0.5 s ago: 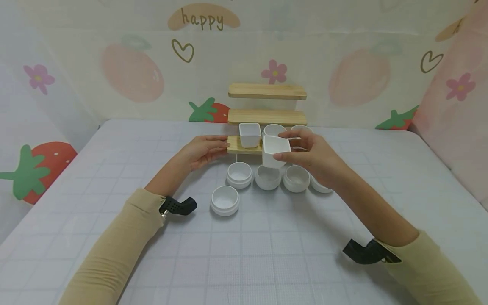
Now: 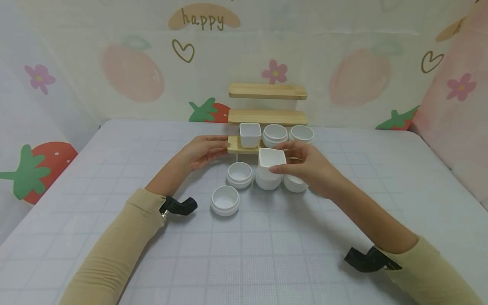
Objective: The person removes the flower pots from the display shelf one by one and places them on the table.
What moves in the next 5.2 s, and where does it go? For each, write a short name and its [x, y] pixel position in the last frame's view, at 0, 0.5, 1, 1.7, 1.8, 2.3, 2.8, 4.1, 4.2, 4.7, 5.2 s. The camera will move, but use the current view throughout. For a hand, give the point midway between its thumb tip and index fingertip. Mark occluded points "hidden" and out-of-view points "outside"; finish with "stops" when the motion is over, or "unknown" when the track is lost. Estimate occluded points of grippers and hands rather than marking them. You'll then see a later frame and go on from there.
white square flower pot: [272, 164] [268, 171] [265, 178] [258, 190] [257, 192] [255, 196] stops
right hand: [268, 160] [264, 166] [261, 174] [256, 185] [255, 187] [252, 192] [252, 195] [254, 194] [255, 192] [260, 184] [263, 177]

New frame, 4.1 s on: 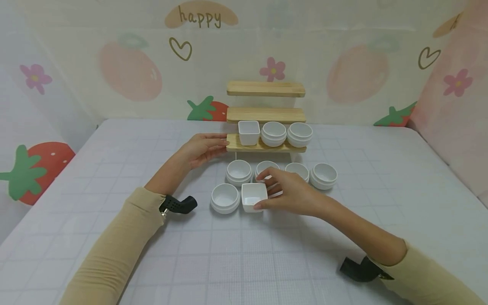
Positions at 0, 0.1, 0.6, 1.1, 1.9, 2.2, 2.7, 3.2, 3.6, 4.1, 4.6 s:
right hand: [253, 192] [254, 190] [260, 182] [262, 175] [263, 162] [262, 156] [260, 144] [256, 134] [253, 129] [251, 122] [248, 124]

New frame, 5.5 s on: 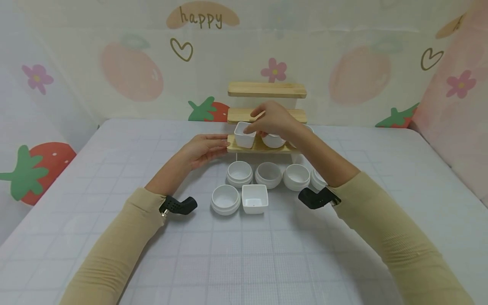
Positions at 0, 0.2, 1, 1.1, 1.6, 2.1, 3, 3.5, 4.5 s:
white square flower pot: [245, 135] [244, 135] [242, 134] [242, 134] [243, 133] [244, 129] [248, 133] [255, 137] [273, 159]
right hand: [245, 127] [243, 129] [240, 133] [240, 132] [241, 130] [242, 127] [245, 131] [252, 135] [268, 155]

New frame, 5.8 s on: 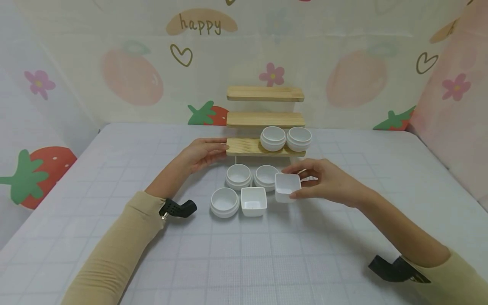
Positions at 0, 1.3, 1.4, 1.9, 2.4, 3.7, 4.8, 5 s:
white square flower pot: [287, 187] [284, 202] stops
right hand: [281, 182] [279, 196] [279, 197] [279, 197] [281, 194] [281, 173] [275, 144] [274, 143]

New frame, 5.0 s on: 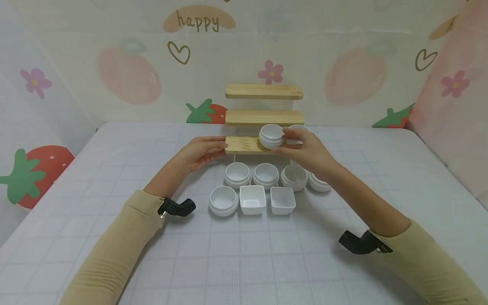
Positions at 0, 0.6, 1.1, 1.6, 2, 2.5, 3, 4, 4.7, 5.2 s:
white round flower pot: [271, 136] [268, 136] [266, 135] [266, 135] [265, 135] [263, 137] [261, 138] [263, 144] [272, 147] [282, 151]
right hand: [273, 141] [264, 140] [261, 136] [262, 134] [261, 134] [259, 134] [257, 134] [257, 140] [266, 143] [276, 145]

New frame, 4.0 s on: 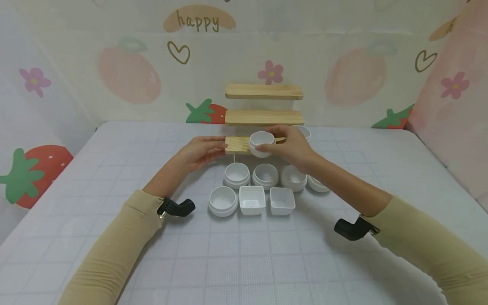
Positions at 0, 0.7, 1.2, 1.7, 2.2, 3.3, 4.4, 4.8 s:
white round flower pot: [262, 144] [272, 147] [282, 151] [290, 156] [298, 161] [313, 174] [316, 194] [314, 200]
right hand: [257, 140] [266, 144] [276, 146] [284, 151] [291, 157] [303, 168] [308, 187] [306, 194]

